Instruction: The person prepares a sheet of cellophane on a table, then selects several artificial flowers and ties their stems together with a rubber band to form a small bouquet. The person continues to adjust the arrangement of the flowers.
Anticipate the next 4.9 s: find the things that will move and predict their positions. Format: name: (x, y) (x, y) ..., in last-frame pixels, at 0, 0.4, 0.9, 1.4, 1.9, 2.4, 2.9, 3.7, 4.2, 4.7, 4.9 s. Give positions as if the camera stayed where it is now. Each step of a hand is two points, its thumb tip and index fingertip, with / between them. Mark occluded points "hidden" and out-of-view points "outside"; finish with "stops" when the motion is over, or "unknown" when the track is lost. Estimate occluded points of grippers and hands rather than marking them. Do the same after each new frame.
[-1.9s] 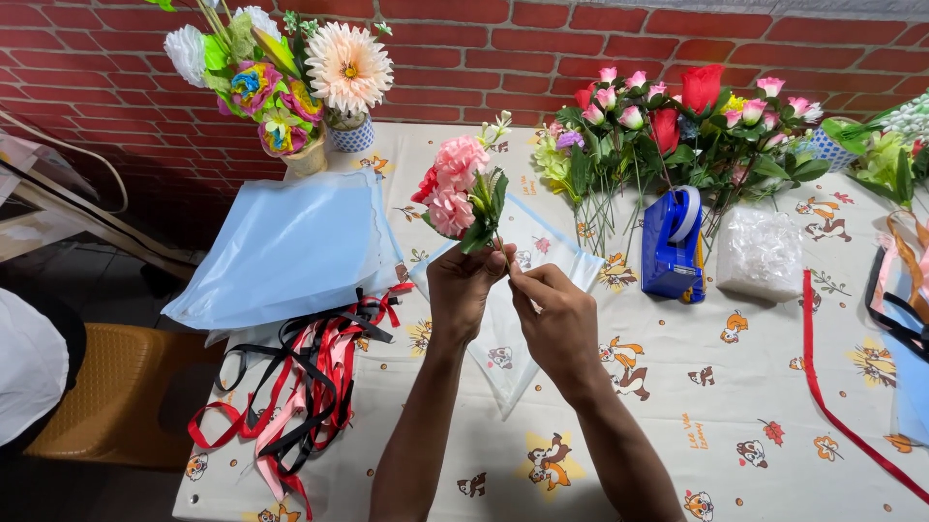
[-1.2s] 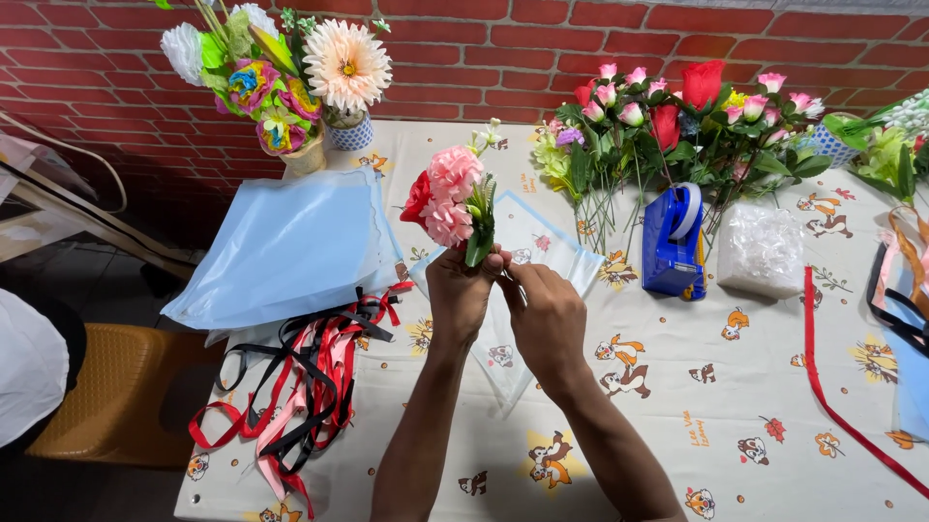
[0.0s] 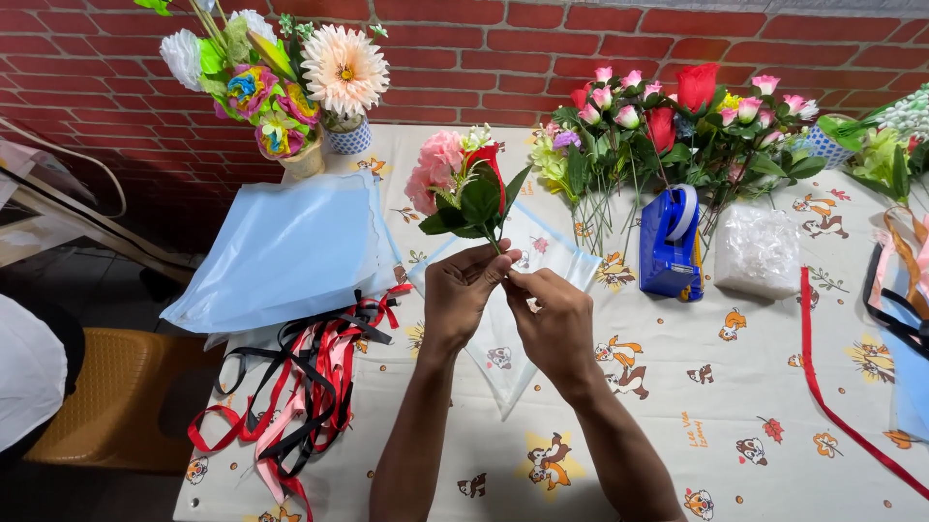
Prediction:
bouquet of pink carnations and a red rose: (470, 196) (461, 200) (446, 202) (401, 190) (418, 195) (411, 194) (413, 192) (414, 192) (420, 192) (443, 200) (453, 204)
pink carnation sprig: hidden hidden hidden hidden (556, 137) (556, 137) (557, 139) (558, 113) (655, 81) (673, 81) (589, 144)
left hand: (514, 257)/(508, 240) (507, 259)/(503, 252) (494, 250)/(493, 245) (456, 240)/(458, 237) (467, 241)/(470, 241) (459, 238)/(462, 239) (462, 237)/(464, 238) (464, 237)/(466, 240) (469, 240)/(473, 243) (485, 245)/(490, 248) (493, 249)/(497, 253)
right hand: (509, 282)/(504, 279) (502, 292)/(497, 284) (503, 283)/(501, 280) (547, 229)/(542, 214) (554, 186)/(558, 174) (584, 175)/(587, 168) (579, 178)/(583, 186) (583, 154)/(571, 149) (613, 121)/(605, 119) (625, 157)/(615, 146) (582, 223)/(575, 206)

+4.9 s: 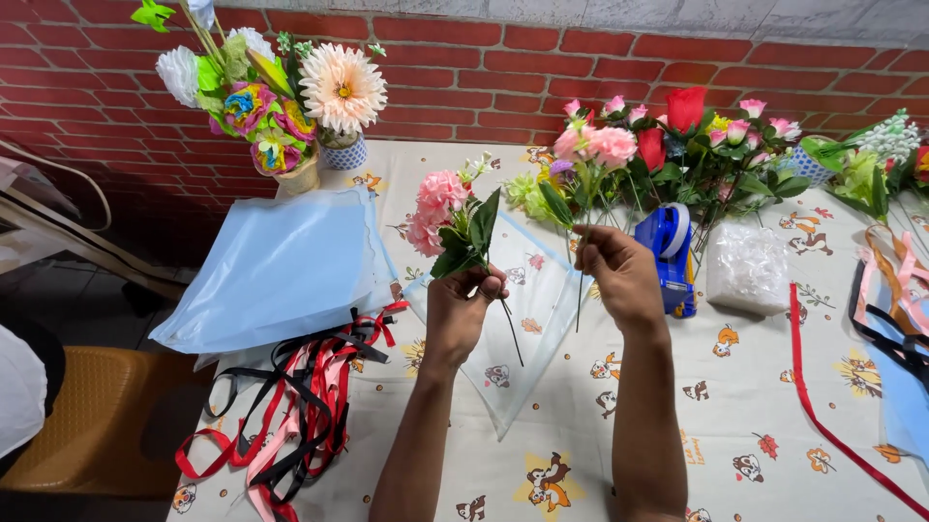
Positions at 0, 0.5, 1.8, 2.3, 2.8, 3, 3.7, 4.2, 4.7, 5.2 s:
bouquet of pink carnations and a red rose: (456, 228) (481, 227) (511, 236) (479, 220) (466, 227) (472, 220) (488, 206) (538, 216) (558, 222) (546, 224)
pink carnation sprig: (591, 170) (571, 187) (544, 205) (500, 182) (484, 190) (493, 188) (506, 179) (569, 203) (589, 221) (574, 217)
left hand: (496, 273)/(500, 276) (525, 290)/(521, 292) (541, 303)/(532, 306) (521, 284)/(515, 281) (519, 296)/(518, 291) (515, 294)/(517, 286) (508, 274)/(518, 268) (537, 287)/(542, 281) stops
right hand: (583, 247)/(577, 230) (559, 271)/(559, 261) (539, 290)/(533, 281) (522, 321)/(517, 311) (514, 333)/(512, 334) (510, 333)/(508, 332) (510, 317)/(504, 316) (535, 291)/(528, 274) (526, 280)/(525, 272) (518, 284)/(515, 275)

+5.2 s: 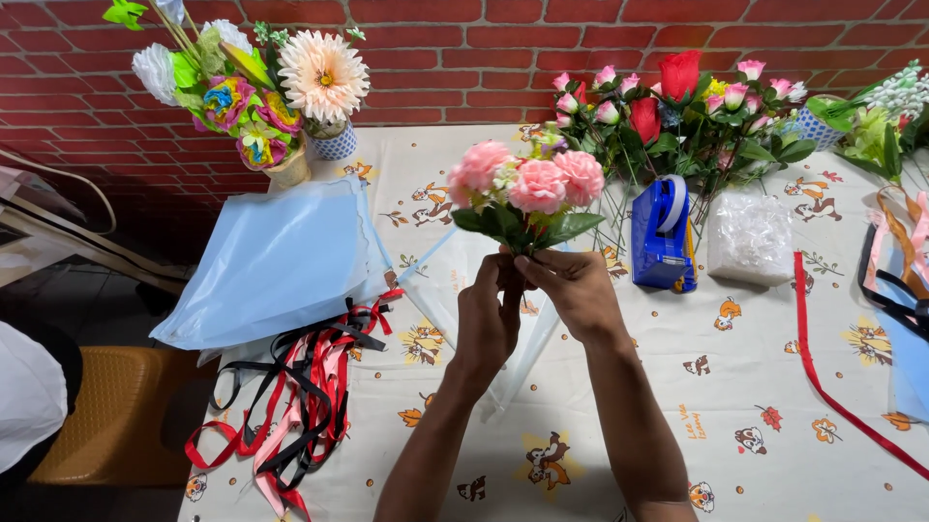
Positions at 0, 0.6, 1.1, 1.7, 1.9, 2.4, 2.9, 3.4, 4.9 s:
bouquet of pink carnations and a red rose: (525, 203) (560, 214) (588, 195) (566, 192) (565, 192) (554, 188) (551, 192) (580, 177) (534, 196)
pink carnation sprig: (553, 194) (601, 220) (629, 194) (602, 177) (604, 179) hidden hidden hidden hidden
left hand: (520, 273)/(525, 266) (528, 282)/(516, 268) (540, 281)/(546, 273) (535, 283)/(555, 298) (543, 283)/(559, 301) (533, 297)/(550, 277) (541, 276)/(559, 293) (553, 282)/(570, 294) (526, 269)/(538, 296)
right hand: (500, 266)/(498, 257) (521, 267)/(517, 262) (539, 249)/(536, 245) (532, 255)/(529, 257) (538, 252)/(532, 264) (532, 253)/(525, 264) (530, 253)/(529, 264) (550, 241)/(544, 239) (517, 247)/(501, 262)

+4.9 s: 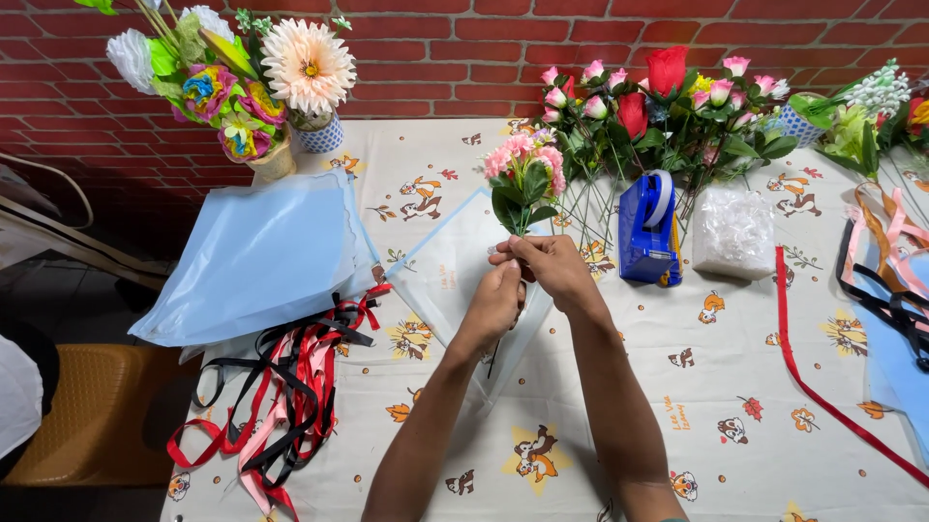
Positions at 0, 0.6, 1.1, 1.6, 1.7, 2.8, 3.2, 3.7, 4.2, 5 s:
left hand: (514, 261)/(527, 289) (513, 260)/(531, 278) (517, 257)/(530, 280) (514, 262)/(532, 275) (514, 261)/(531, 277) (510, 256)/(533, 264) (499, 257)/(515, 273) (497, 258)/(513, 274) (505, 261)/(521, 278) (506, 261)/(521, 278)
right hand: (506, 239)/(489, 254) (514, 238)/(499, 249) (514, 235)/(502, 244) (518, 231)/(502, 242) (520, 230)/(502, 244) (516, 234)/(499, 261) (653, 225)/(644, 210) (690, 250)/(695, 228) (654, 251)/(657, 245) (653, 251)/(662, 254)

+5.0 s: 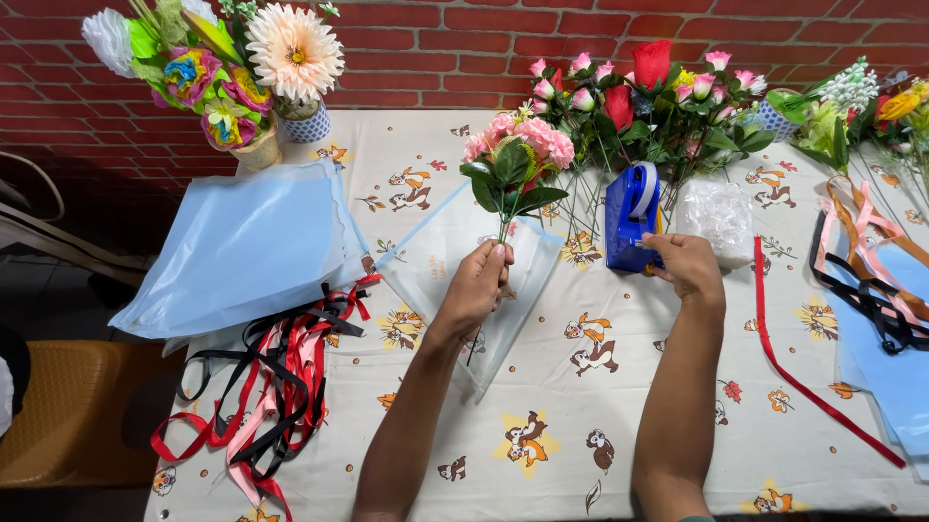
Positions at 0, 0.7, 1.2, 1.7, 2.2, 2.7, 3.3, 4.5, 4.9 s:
bouquet of pink carnations and a red rose: (515, 171) (518, 171) (518, 171) (546, 186) (558, 186) (558, 191) (561, 192) (558, 186) (563, 184)
left hand: (498, 247)/(514, 264) (498, 248)/(513, 264) (496, 250)/(511, 266) (512, 260)/(526, 278) (517, 262)/(530, 283) (517, 264)/(529, 285) stops
right hand: (639, 238)/(648, 242) (642, 256)/(646, 259) (648, 266)/(650, 271) (555, 260)/(549, 255) (533, 256)/(543, 225) (529, 252)/(547, 235) (538, 251)/(535, 248) (547, 243)/(551, 238) (528, 255)/(526, 250)

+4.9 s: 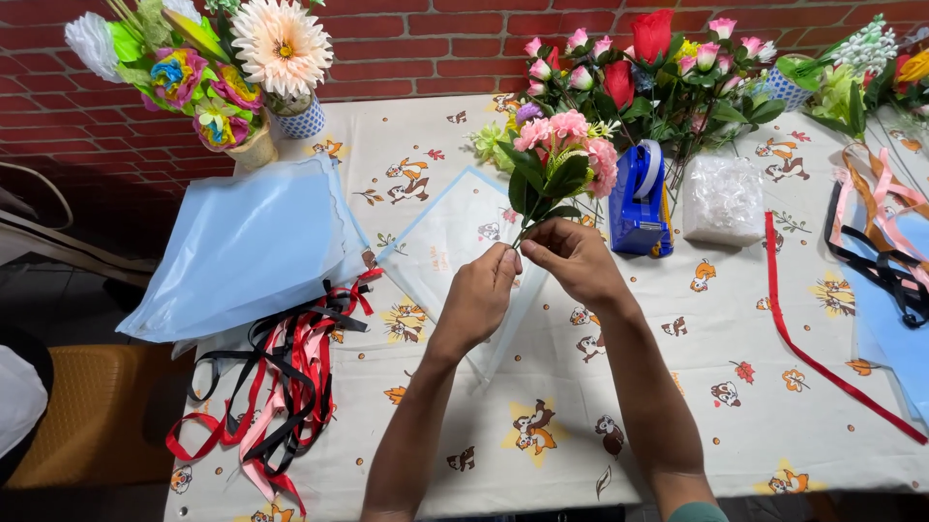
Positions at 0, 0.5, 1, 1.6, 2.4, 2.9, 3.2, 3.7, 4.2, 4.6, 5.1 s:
left hand: (508, 251)/(519, 274) (511, 251)/(524, 274) (513, 253)/(513, 236) (512, 246)/(515, 238) (512, 244)/(516, 243) (518, 247)/(523, 256) (516, 251)/(520, 259) (526, 241)/(536, 263) (540, 259)/(536, 266) stops

